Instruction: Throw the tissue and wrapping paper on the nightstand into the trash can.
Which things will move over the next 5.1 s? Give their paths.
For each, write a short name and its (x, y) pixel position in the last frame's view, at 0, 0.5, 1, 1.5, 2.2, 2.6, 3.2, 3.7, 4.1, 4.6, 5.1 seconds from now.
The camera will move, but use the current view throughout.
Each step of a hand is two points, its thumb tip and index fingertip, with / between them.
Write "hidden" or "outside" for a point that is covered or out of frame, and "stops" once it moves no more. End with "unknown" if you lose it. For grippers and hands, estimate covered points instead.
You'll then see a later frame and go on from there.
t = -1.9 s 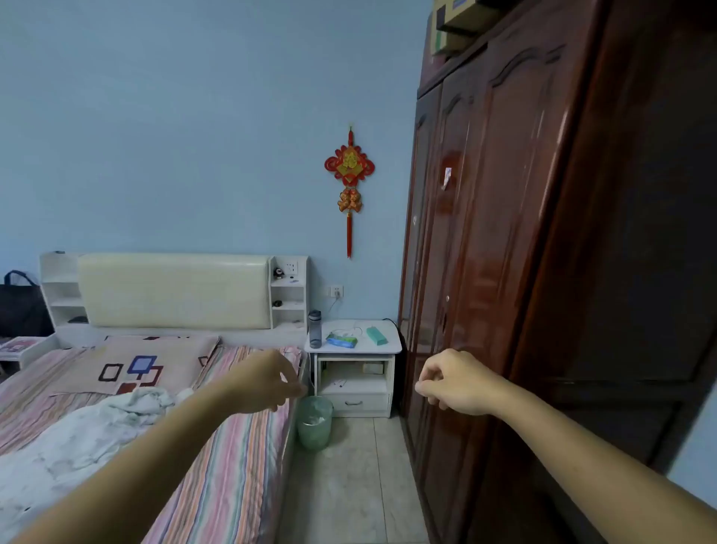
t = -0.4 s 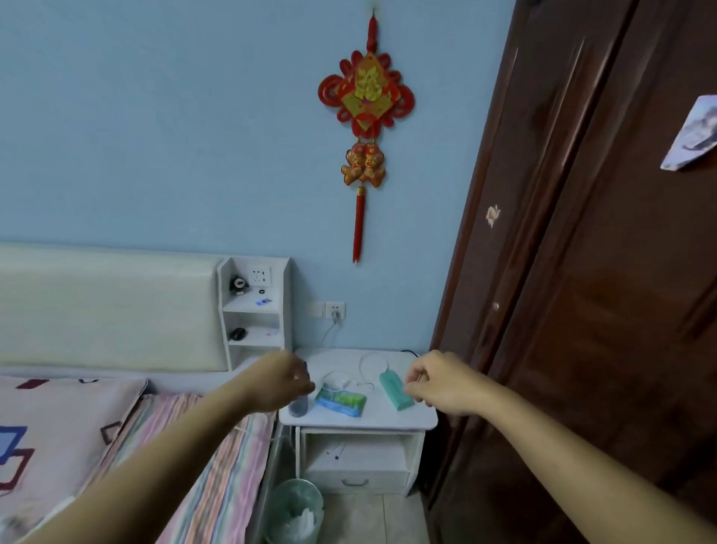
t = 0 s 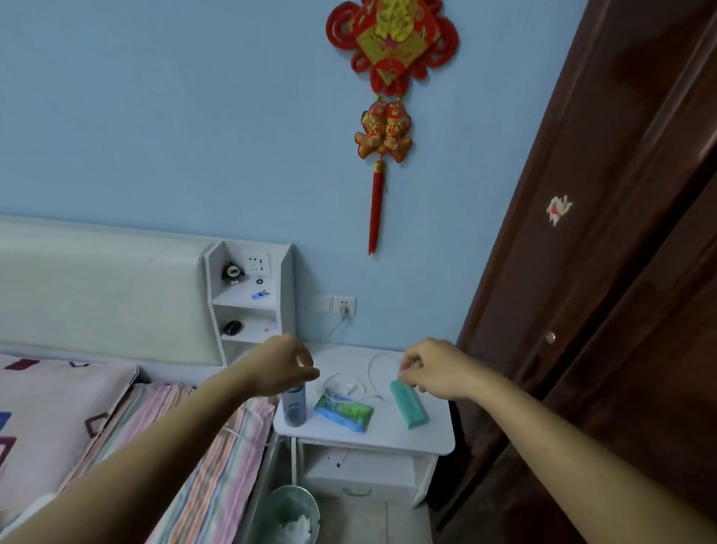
blue-green wet wipes pack: (343, 412) (343, 412) (343, 412) (343, 412) (345, 406) (359, 408) (367, 409) stops
crumpled white tissue: (348, 388) (348, 388) (348, 388) (348, 388) (348, 388) (348, 388) (341, 394) (349, 403) (350, 405) (328, 449) (332, 505)
white tissue piece: hidden hidden hidden hidden (315, 385) (315, 385) (315, 385) (319, 391) (323, 395) (300, 470) (292, 517)
left hand: (317, 369)/(311, 372) (336, 328)/(332, 331) (333, 331)/(334, 334) (340, 382)/(335, 380) (327, 403)/(320, 402) (346, 417)/(347, 409) (326, 398)/(323, 394) (321, 388)/(316, 393) (319, 390)/(322, 393) (301, 454)/(297, 454) (290, 505)/(288, 506)
right hand: (403, 375)/(403, 380) (393, 328)/(392, 331) (373, 325)/(371, 328) (368, 354)/(364, 358) (361, 387)/(360, 389) (361, 385)/(359, 387) (342, 381)/(341, 377) (352, 383)/(348, 381) (349, 378)/(349, 378) (323, 410)/(322, 409) (313, 476)/(313, 472)

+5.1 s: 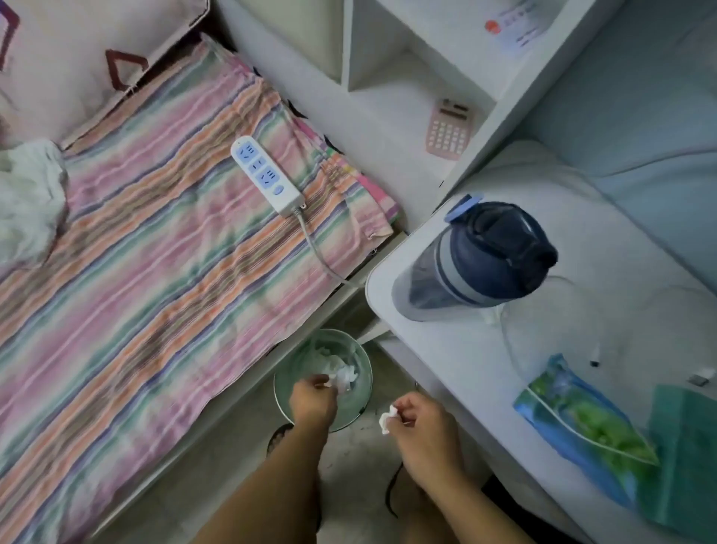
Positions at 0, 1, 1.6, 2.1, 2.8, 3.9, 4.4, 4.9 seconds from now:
crumpled white tissue: (389, 419) (339, 375) stops
clear plastic wrapper: (525, 257) (525, 257) (534, 259) (541, 262) (554, 336) (352, 400) (357, 389) hidden
small clear wrapper scrap: (493, 315) (493, 315) (493, 315) (493, 315) (485, 425) (303, 408) (302, 412) hidden
left hand: (332, 389)/(331, 382) (406, 448)/(417, 444) (476, 407)/(456, 345) (497, 350)/(488, 310) (497, 443)/(490, 450) (291, 428)/(300, 405) (295, 435)/(298, 417) (331, 450)/(339, 421)
right hand: (384, 419)/(388, 419) (474, 403)/(464, 397) (493, 277)/(504, 243) (544, 258)/(547, 260) (559, 331)/(571, 327) (360, 396)/(355, 397) (362, 395)/(352, 385) (402, 441)/(392, 425)

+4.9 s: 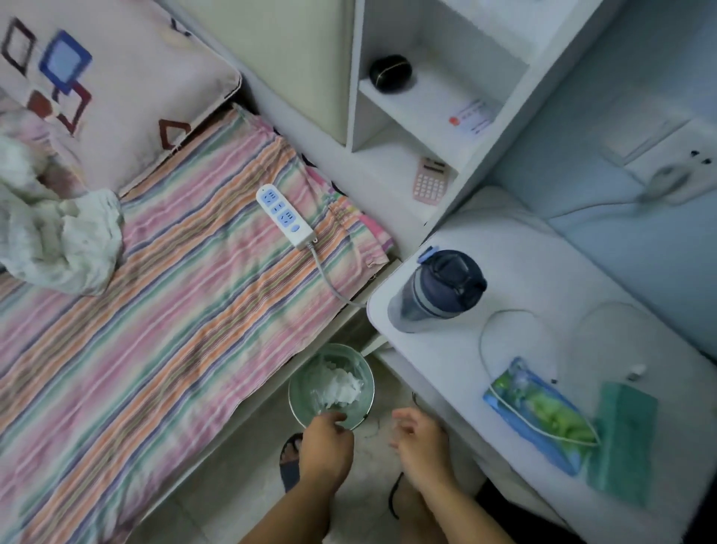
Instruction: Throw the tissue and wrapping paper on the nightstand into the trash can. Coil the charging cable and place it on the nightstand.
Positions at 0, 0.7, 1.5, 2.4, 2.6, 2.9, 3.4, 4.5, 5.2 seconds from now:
white charging cable: (568, 351) (568, 351) (572, 334) (650, 329) (654, 326) (648, 355) (635, 364) (677, 342) outside
left hand: (341, 435)/(346, 415) (510, 385)/(478, 367) (543, 343)/(565, 331) (617, 288)/(630, 300) (651, 281)/(678, 299) (636, 282)/(666, 279) (593, 266)/(622, 258) (532, 224)/(556, 212) (709, 285)/outside
right hand: (395, 427)/(387, 416) (600, 454)/(595, 438) (571, 352)/(576, 344) (664, 344)/(649, 318) (677, 346)/(668, 316) (656, 403)/(654, 391) (677, 456)/(672, 445) outside outside

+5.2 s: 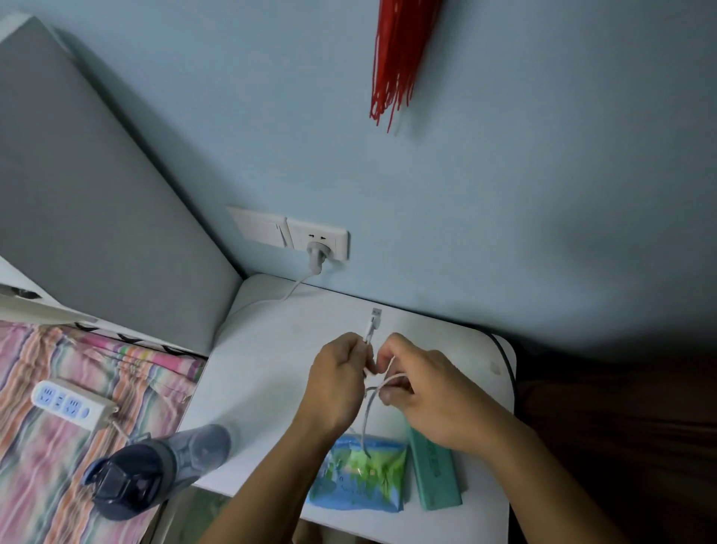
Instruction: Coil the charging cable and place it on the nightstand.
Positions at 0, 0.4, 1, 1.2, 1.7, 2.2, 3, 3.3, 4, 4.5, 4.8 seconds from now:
white charging cable: (372, 393) (374, 398) (385, 344) (383, 341) (362, 385) (343, 401) (321, 425) (303, 400) (306, 372) (279, 309) (268, 308)
left hand: (360, 344)/(369, 367) (373, 351)/(377, 369) (379, 354)/(404, 369) (380, 362)/(400, 383) (368, 394)/(362, 407) (336, 369)/(329, 361) (327, 372)/(329, 359) (325, 405)/(326, 419) (312, 378)/(305, 392) (278, 401)/(228, 381) (270, 387)/(230, 364)
right hand: (387, 388)/(382, 376) (380, 370)/(392, 341) (369, 338)/(364, 340) (373, 336)/(353, 347) (383, 336)/(371, 340) (336, 409)/(334, 401) (303, 435)/(312, 458) (308, 441)/(301, 425) (286, 409)/(280, 406) (271, 329)/(276, 331) (255, 318)/(259, 323)

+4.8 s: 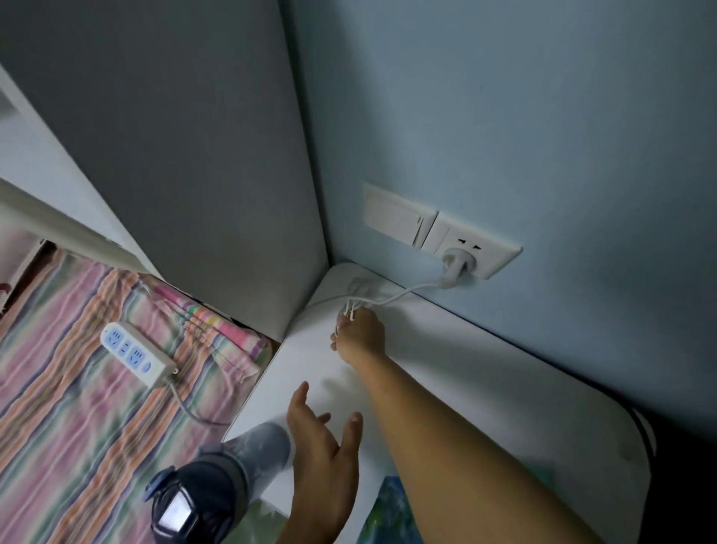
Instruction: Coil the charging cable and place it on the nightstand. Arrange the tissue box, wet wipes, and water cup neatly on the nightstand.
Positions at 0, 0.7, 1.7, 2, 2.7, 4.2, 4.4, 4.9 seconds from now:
blue-green wet wipes pack: (389, 516) (389, 516) (429, 540) (421, 542) (418, 532) (529, 378) stops
teal tissue box: (540, 477) (540, 477) (541, 523) (528, 496) (424, 319) (437, 324) stops
white charging cable: (353, 306) (355, 317) (360, 322) stops
left hand: (355, 412)/(314, 373) (367, 433)/(334, 400) (428, 541)/(424, 541) outside/(419, 536) (423, 516)/(435, 509) (532, 423)/(552, 354) (504, 532)/(507, 453) outside/(167, 473)
right hand: (341, 317)/(343, 322) (335, 331)/(384, 308) outside/(559, 513) (502, 529)/(541, 496) (435, 341)/(439, 297) (488, 531)/(533, 489) (508, 521)/(531, 483) (385, 534)/(406, 470)

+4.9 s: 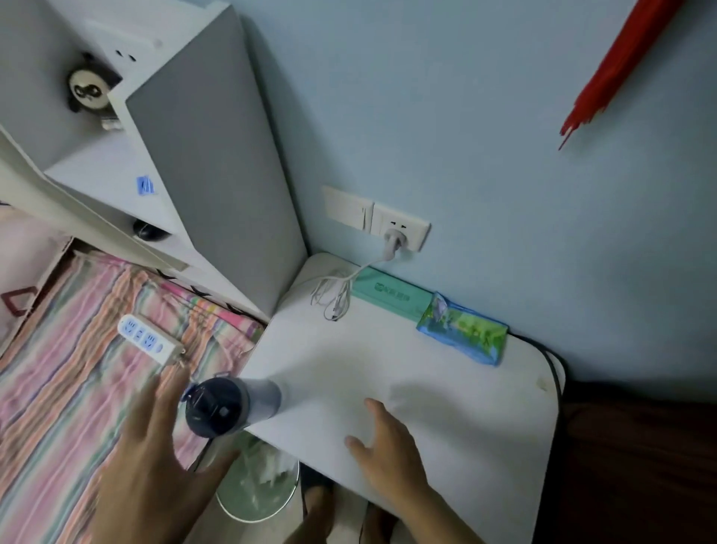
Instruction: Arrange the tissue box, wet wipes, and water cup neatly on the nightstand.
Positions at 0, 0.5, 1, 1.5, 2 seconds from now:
water bottle with dark blue lid: (230, 405) (285, 396) (486, 400) (552, 361) (553, 354)
left hand: (250, 446)/(196, 374) (307, 425)/(298, 367) (515, 438)/(514, 350) (375, 435)/(388, 359) (375, 429)/(390, 357)
right hand: (349, 433)/(366, 395) (337, 454)/(365, 386) (466, 414)/(495, 385) (530, 369)/(558, 355) (531, 365)/(560, 347)

